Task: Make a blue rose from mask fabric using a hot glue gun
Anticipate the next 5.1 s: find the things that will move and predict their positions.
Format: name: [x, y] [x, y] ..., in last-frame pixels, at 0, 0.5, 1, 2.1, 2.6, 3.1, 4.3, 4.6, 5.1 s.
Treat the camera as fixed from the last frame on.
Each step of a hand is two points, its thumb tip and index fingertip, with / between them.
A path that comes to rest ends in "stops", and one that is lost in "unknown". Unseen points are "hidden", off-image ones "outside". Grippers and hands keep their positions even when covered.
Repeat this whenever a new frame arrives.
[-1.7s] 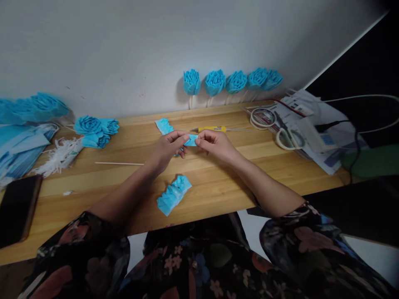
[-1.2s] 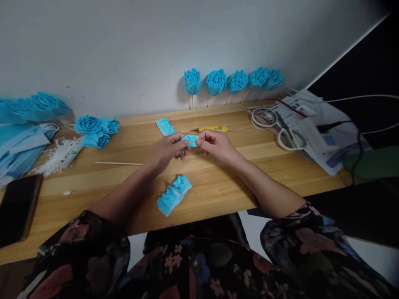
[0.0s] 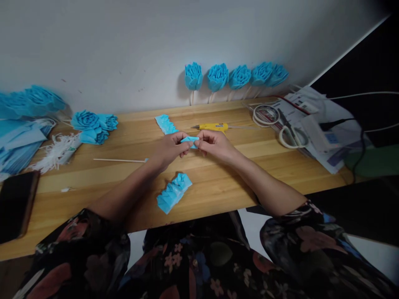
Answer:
left hand: [192, 144]/[189, 146] [194, 138]/[188, 141] [191, 132]/[188, 138] [192, 130]/[188, 139] [195, 138]/[188, 146] [196, 145]/[190, 147] [194, 146]/[186, 149] [196, 148]/[187, 151] [196, 148]/[186, 152]
right hand: [189, 143]/[198, 145] [190, 143]/[198, 146] [191, 142]/[199, 145] [193, 136]/[198, 140] [193, 136]/[199, 142] [195, 134]/[198, 142] [250, 91]/[239, 104] [194, 138]/[195, 136] [198, 131]/[196, 141]

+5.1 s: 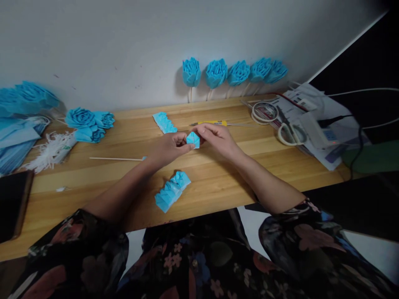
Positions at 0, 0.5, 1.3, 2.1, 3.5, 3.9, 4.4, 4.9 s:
small blue fabric petal: [193, 140] [192, 135] [191, 134] [186, 133] [191, 130] [196, 136] [197, 138] [197, 134]
left hand: [194, 146]/[185, 150] [193, 134]/[186, 141] [189, 134]/[182, 139] [189, 136]/[182, 140] [193, 136]/[184, 143] [194, 142]/[187, 148] [193, 142]/[190, 147] [174, 123]/[178, 129]
right hand: [196, 128]/[194, 139] [191, 134]/[198, 139] [190, 143]/[197, 144] [195, 135]/[190, 127] [194, 127]/[199, 133] [189, 139]/[199, 144] [196, 130]/[199, 136] [199, 127]/[201, 129]

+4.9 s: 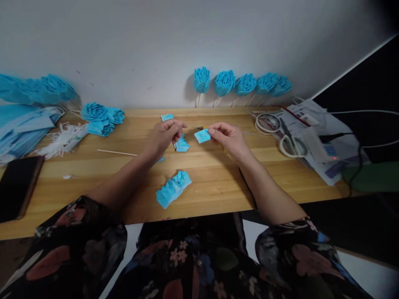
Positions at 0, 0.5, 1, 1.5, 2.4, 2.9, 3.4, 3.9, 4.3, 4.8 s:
small blue fabric petal: [203, 136] [199, 139] [201, 142] [191, 164] stops
strip of blue fabric petals: [178, 140] [178, 140] [178, 140] [178, 137] [175, 132] [180, 127] [175, 125] [172, 125] [170, 123] [169, 122]
yellow hot glue gun: [209, 127] [209, 127] [209, 127] [209, 127] [209, 127] [216, 135] [217, 133] [218, 133] [217, 129] [206, 128]
left hand: [182, 124]/[185, 130] [195, 140]/[191, 143] [191, 134]/[189, 139] [173, 117]/[173, 123] [174, 132]/[181, 142] [178, 127]/[180, 129] [174, 124]/[177, 129] [172, 125]/[174, 129] [172, 127]/[172, 126] [171, 128]/[172, 124]
right hand: [205, 130]/[206, 132] [202, 131]/[204, 136] [201, 136]/[203, 142] [197, 146]/[193, 148] [188, 139]/[188, 141] [223, 131]/[225, 138] [221, 139]/[227, 143] [228, 134]/[232, 139] [224, 140]/[225, 135] [206, 140]/[211, 144]

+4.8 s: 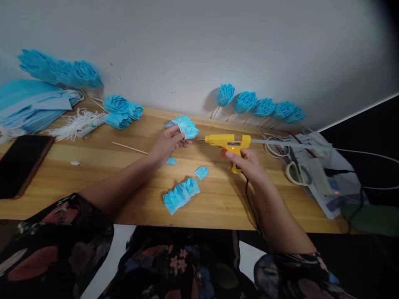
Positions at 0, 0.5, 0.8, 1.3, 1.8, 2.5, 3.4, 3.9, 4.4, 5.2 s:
small blue fabric petal: [201, 173] [201, 173] [201, 173] [201, 173] [201, 173] [201, 173] [201, 173] [201, 173] [201, 173] [199, 152]
yellow hot glue gun: [229, 143] [221, 150] [220, 151] [219, 151] [218, 151] [220, 150] [225, 148] [240, 143] [240, 151] [240, 151]
left hand: [188, 134]/[189, 130] [191, 137]/[192, 134] [191, 139]/[192, 135] [191, 139]/[192, 136] [193, 139]/[194, 135] [191, 139]/[193, 135] [190, 137]/[191, 134] [190, 137]/[189, 133] [192, 136]/[189, 133] [195, 138]/[197, 134]
right hand: [222, 153]/[223, 157] [216, 158]/[211, 160] [216, 159]/[212, 163] [215, 157]/[213, 164] [214, 157]/[214, 164] [215, 157]/[216, 165] [219, 155]/[219, 163] [235, 142]/[233, 153] [220, 157]/[221, 163] [203, 148]/[206, 148]

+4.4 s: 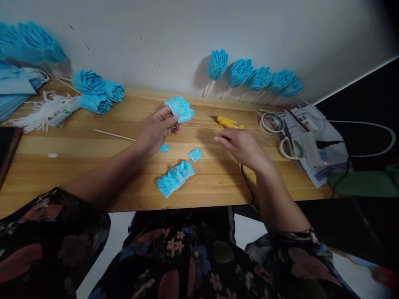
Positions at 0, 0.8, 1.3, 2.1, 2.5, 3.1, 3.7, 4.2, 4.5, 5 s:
small blue fabric petal: [196, 154] [191, 133] [191, 129] [191, 126] [192, 127] [191, 131] [192, 132] [192, 132] [194, 131] [196, 133]
strip of blue fabric petals: [180, 109] [183, 111] [185, 112] [186, 112] [187, 115] [189, 119] [188, 116] [189, 115] stops
left hand: [183, 116]/[180, 113] [186, 119]/[188, 113] [187, 121]/[190, 115] [187, 116]/[189, 119] [188, 122]/[192, 114] [191, 127]/[193, 122] [189, 128]/[191, 118] [190, 128]/[191, 118] [192, 127]/[192, 118] [194, 132]/[190, 123]
right hand: [215, 138]/[216, 144] [196, 129]/[199, 129] [196, 126]/[201, 123] [197, 123]/[201, 123] [202, 115]/[202, 120] [186, 130]/[193, 131] [189, 129]/[196, 133] [190, 129]/[197, 134] [190, 129]/[193, 132] [188, 131]/[197, 136]

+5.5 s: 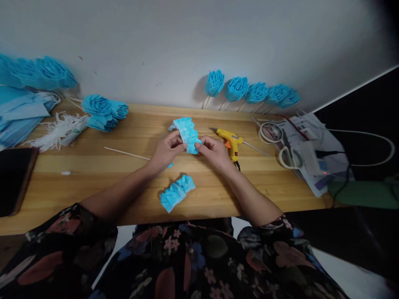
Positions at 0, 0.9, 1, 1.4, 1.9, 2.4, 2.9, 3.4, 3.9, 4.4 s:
small blue fabric petal: [193, 148] [193, 139] [196, 140] [199, 146] [197, 149] [200, 155] [198, 157] [197, 158] [194, 153] [192, 152]
strip of blue fabric petals: [187, 132] [184, 121] [187, 122] [192, 130] [190, 132] [196, 138] [195, 141] [196, 142] [191, 138] [191, 138]
left hand: [192, 146]/[189, 137] [189, 136]/[184, 129] [192, 136]/[186, 130] [196, 146]/[193, 138] [195, 147]/[192, 135] [197, 153]/[198, 142] [195, 141]/[190, 149] [196, 144]/[192, 150] [188, 133]/[187, 143] [189, 135]/[188, 141]
right hand: [191, 144]/[198, 150] [224, 122]/[217, 131] [230, 120]/[216, 131] [192, 146]/[197, 148] [206, 135]/[201, 151] [199, 142]/[204, 149] [196, 144]/[202, 151] [193, 148]/[202, 152] [242, 144]/[241, 151] [234, 152]/[234, 151]

